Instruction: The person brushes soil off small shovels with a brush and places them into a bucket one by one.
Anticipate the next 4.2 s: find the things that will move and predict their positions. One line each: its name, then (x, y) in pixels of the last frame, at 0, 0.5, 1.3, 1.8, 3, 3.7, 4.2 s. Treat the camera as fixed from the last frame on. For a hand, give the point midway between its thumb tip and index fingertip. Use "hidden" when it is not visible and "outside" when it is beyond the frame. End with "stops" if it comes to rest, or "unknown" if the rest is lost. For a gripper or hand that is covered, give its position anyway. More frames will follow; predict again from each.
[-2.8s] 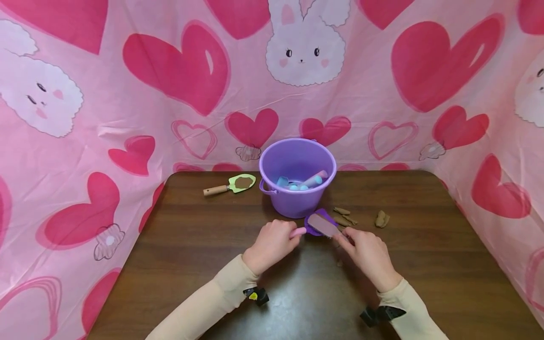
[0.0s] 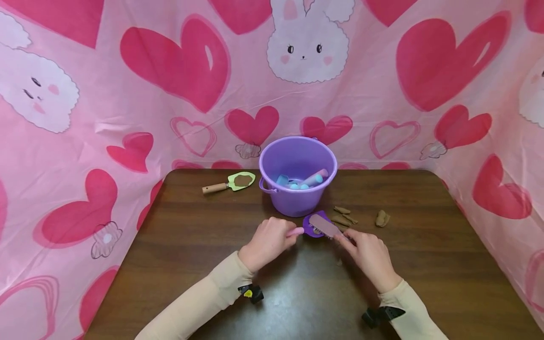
pink scrub brush: (330, 230) (333, 225) (334, 225) (337, 226) (341, 218) (343, 219) (335, 224)
right hand: (341, 243) (341, 237) (342, 236) (344, 235) (351, 233) (352, 234) (345, 237)

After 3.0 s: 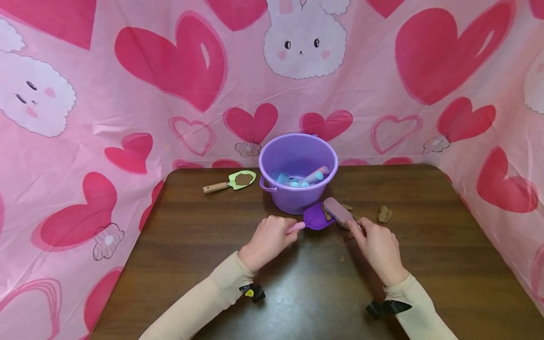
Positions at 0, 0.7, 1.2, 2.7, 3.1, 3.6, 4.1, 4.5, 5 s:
pink scrub brush: (343, 215) (345, 216) (336, 221) (356, 211) (346, 230) (336, 232) (345, 232) stops
right hand: (352, 230) (354, 231) (347, 235) (368, 231) (352, 244) (339, 248) (348, 246) stops

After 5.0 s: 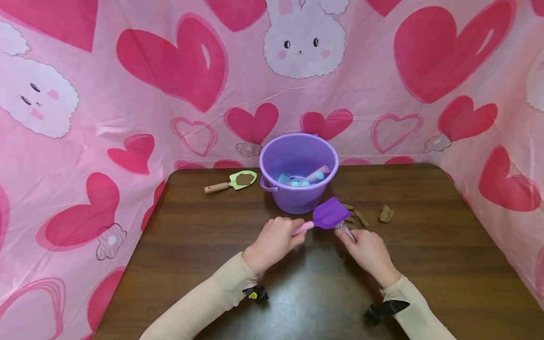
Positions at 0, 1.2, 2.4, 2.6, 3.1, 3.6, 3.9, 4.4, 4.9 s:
pink scrub brush: (344, 229) (353, 228) (353, 225) (344, 232) (354, 222) (342, 233) (347, 229) (342, 231) (351, 223)
right hand: (347, 243) (356, 241) (359, 242) (348, 247) (360, 238) (344, 246) (351, 243) (346, 245) (357, 240)

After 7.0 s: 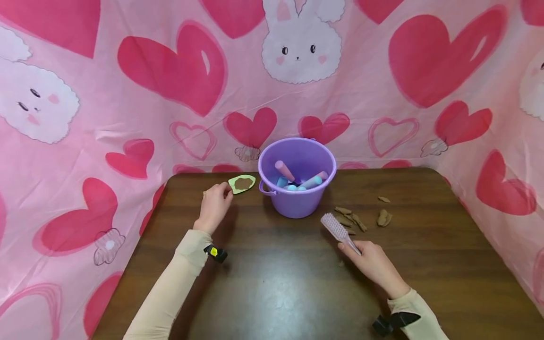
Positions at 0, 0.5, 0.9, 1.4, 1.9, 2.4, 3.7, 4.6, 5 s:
pink scrub brush: (339, 231) (333, 237) (331, 238) (332, 239) (333, 239) (331, 239) (329, 228) (328, 230) (330, 225)
green shovel with wooden handle: (234, 186) (233, 186) (233, 188) (231, 191) (232, 198) (247, 224) (305, 231) stops
left hand: (230, 192) (217, 192) (223, 195) (224, 200) (223, 211) (233, 238) (293, 244) stops
right hand: (349, 254) (343, 258) (341, 260) (341, 260) (343, 261) (341, 260) (343, 239) (340, 246) (340, 243)

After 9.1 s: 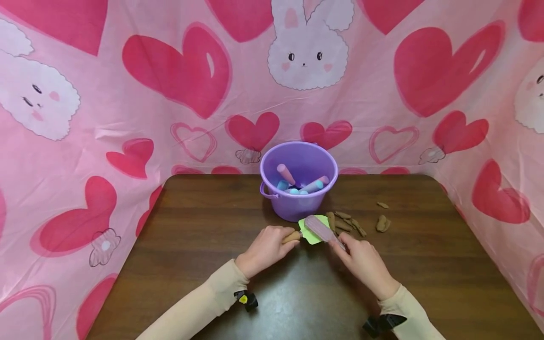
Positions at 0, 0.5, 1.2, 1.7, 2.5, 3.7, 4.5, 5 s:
pink scrub brush: (325, 232) (346, 226) (344, 230) (334, 244) (341, 242) (337, 242) (338, 237) (344, 234)
right hand: (339, 248) (355, 244) (352, 249) (336, 254) (340, 252) (338, 252) (340, 250) (346, 246)

